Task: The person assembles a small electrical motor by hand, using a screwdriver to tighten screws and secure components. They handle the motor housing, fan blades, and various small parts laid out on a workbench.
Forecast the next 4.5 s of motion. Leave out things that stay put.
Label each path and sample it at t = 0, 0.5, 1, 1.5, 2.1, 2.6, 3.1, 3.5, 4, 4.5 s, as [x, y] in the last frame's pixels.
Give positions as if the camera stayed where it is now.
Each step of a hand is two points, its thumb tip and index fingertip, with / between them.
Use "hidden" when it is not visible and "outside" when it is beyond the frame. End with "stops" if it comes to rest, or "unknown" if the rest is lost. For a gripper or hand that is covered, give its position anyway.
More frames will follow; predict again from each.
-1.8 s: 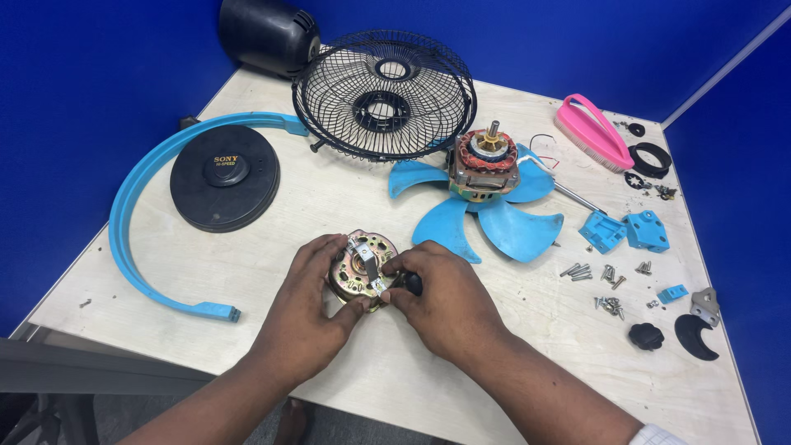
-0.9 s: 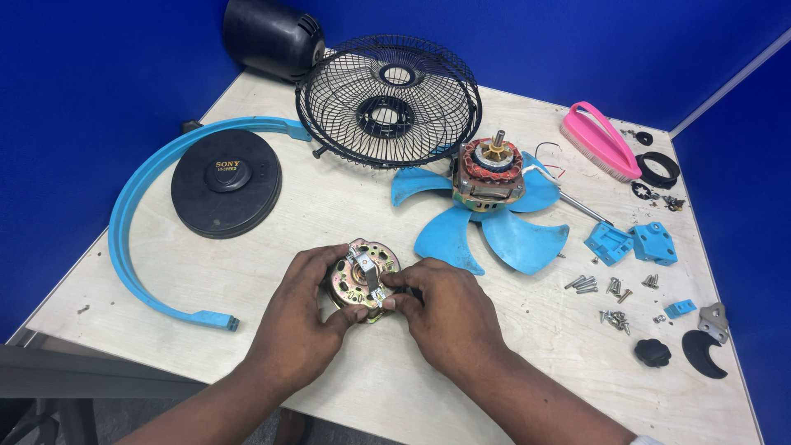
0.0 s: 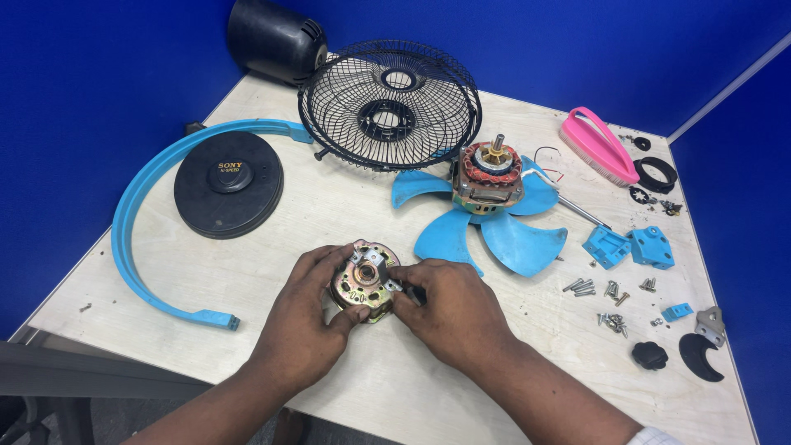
small silver metal bracket: [381, 269] [377, 272] [374, 275] [372, 273] [369, 271] stops
black-handled Phillips screwdriver: [418, 295] [419, 299] [423, 292] [416, 292] [414, 288] [412, 290] [413, 291] [412, 291] [481, 276] hidden
left hand: [370, 311]/[350, 242] [370, 313]/[349, 243] [369, 315]/[345, 239] [383, 315]/[345, 241] [379, 297]/[344, 244] [373, 281]/[351, 240] [373, 283]/[355, 241] [374, 282]/[358, 239] stops
right hand: [393, 299]/[390, 274] [392, 304]/[386, 283] [388, 311]/[384, 260] [390, 304]/[383, 264] [381, 302]/[383, 264] [382, 304]/[379, 274] [377, 305]/[375, 264] [379, 305]/[378, 265] [466, 277]/[471, 252] [445, 315]/[433, 297]

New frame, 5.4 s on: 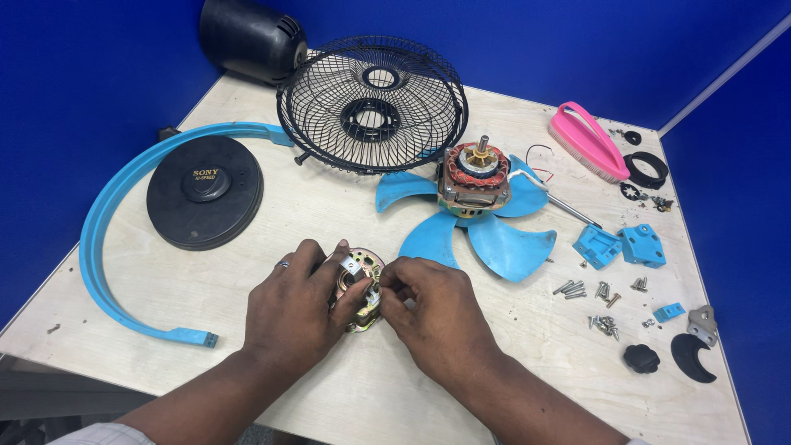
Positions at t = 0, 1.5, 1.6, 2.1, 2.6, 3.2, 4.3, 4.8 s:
black-handled Phillips screwdriver: hidden hidden hidden hidden hidden [445, 316] [455, 231] [437, 219]
small silver screw: [378, 288] hidden hidden hidden hidden hidden [364, 296] [362, 293]
left hand: [367, 288]/[347, 246] [365, 286]/[346, 243] [364, 287]/[345, 246] [366, 285]/[347, 244] [364, 284]/[345, 241] [366, 289]/[342, 237] [355, 307]/[338, 231] [352, 309]/[338, 233]
right hand: [381, 297]/[383, 293] [373, 303]/[374, 297] [376, 305]/[375, 301] [379, 311]/[370, 297] [375, 312]/[371, 302] [434, 327]/[435, 286] [469, 202]/[505, 144] [456, 199]/[495, 135]

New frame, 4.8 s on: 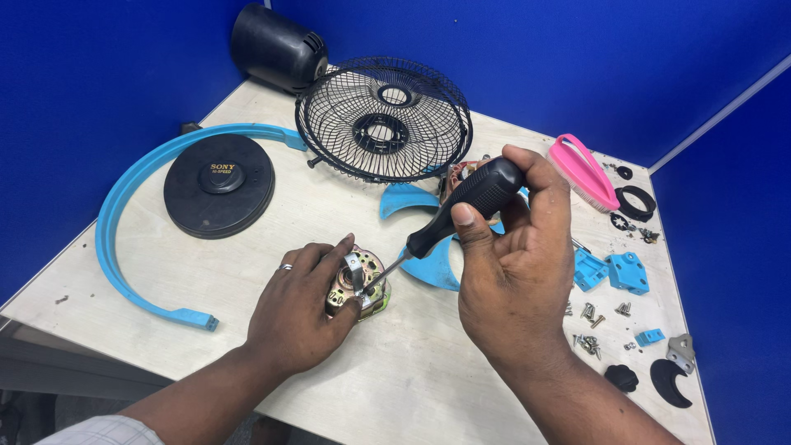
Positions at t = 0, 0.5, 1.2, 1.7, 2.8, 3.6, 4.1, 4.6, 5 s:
black-handled Phillips screwdriver: [442, 225] [440, 223] [413, 231] [412, 227] [374, 204] [392, 203] [411, 216] [433, 224] [435, 226]
right hand: [461, 209]/[500, 155] [457, 220]/[492, 159] [442, 225]/[434, 163] [424, 218]/[423, 170] [362, 197]/[371, 133] [379, 193]/[386, 124] [407, 211]/[416, 154] [452, 223]/[469, 165] [445, 218]/[473, 165]

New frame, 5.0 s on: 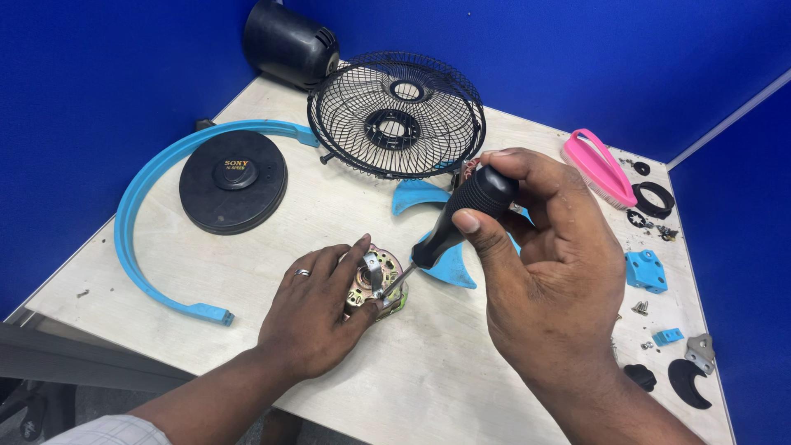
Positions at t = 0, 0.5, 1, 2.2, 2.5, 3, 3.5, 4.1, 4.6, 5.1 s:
black-handled Phillips screwdriver: [451, 227] [453, 224] [410, 235] [383, 244] [400, 235] [415, 222] [402, 237] [411, 236] [399, 241] [421, 238]
left hand: [375, 307]/[364, 238] [379, 303]/[365, 236] [384, 303]/[365, 235] [379, 306]/[356, 246] [379, 310]/[365, 240] [377, 305]/[366, 233] [384, 307]/[367, 234] [385, 309]/[369, 239] [383, 310]/[369, 235] [407, 302]/[385, 241]
right hand: [461, 219]/[491, 166] [466, 214]/[499, 161] [411, 223]/[426, 178] [407, 237]/[378, 211] [401, 238]/[390, 186] [434, 210]/[408, 176] [423, 241]/[400, 197] [396, 224]/[416, 200] [400, 213]/[435, 202] [396, 210]/[469, 214]

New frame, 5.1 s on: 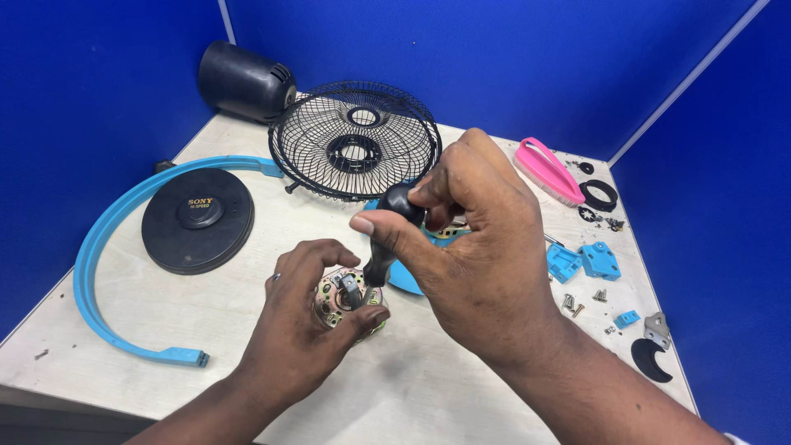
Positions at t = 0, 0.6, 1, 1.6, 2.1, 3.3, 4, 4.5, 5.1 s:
small silver metal bracket: [351, 292] [356, 309] [356, 309] [356, 309] [356, 309] [354, 294] stops
black-handled Phillips screwdriver: [384, 247] [361, 248] [363, 243] [371, 249] [370, 235] [384, 255] [379, 252] stops
left hand: [383, 314]/[356, 258] [379, 277]/[365, 232] [375, 276]/[368, 231] [382, 281]/[371, 236] [384, 269]/[359, 218] [364, 333]/[347, 267] [367, 329]/[339, 272] [371, 326]/[341, 268] [368, 329]/[345, 270]
right hand: [358, 225]/[424, 221] [357, 247]/[345, 217] [351, 250]/[348, 214] [352, 232]/[366, 211] [361, 247]/[392, 213] [371, 221]/[409, 191] [394, 224]/[387, 205] [398, 219]/[373, 189] [387, 225]/[374, 203]

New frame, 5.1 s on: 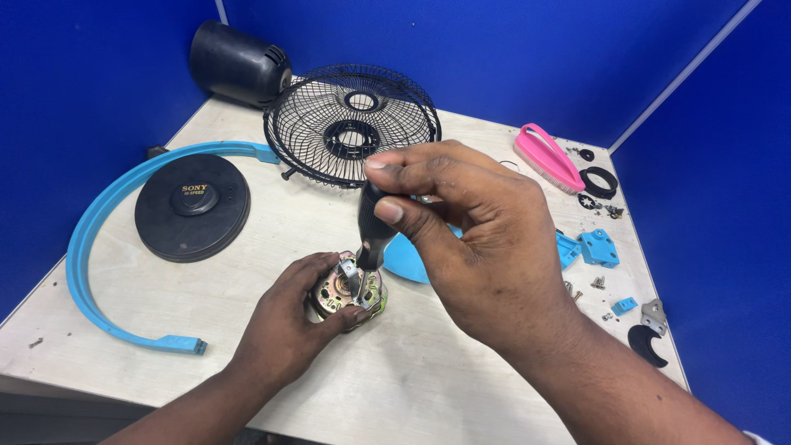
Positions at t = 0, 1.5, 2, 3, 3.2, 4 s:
round brass-colored motor end cover: [350, 289] [340, 274] [407, 290] stops
small silver metal bracket: [351, 277] [329, 256] [311, 282] stops
black-handled Phillips screwdriver: [373, 235] [450, 315] [539, 263] [611, 209] [608, 208] [584, 182]
fan motor with blue blades: [435, 216] [435, 216] [435, 216] [449, 275] stops
left hand: [366, 316]/[342, 256] [340, 298]/[303, 243] [423, 220]/[391, 132] [470, 315]/[452, 223] [471, 317]/[452, 234] [472, 307]/[459, 202]
right hand: [385, 208]/[372, 184] [511, 296]/[514, 293] [648, 257]/[635, 252] [711, 187]/[719, 151] [700, 184]/[712, 146] [671, 150]/[661, 92]

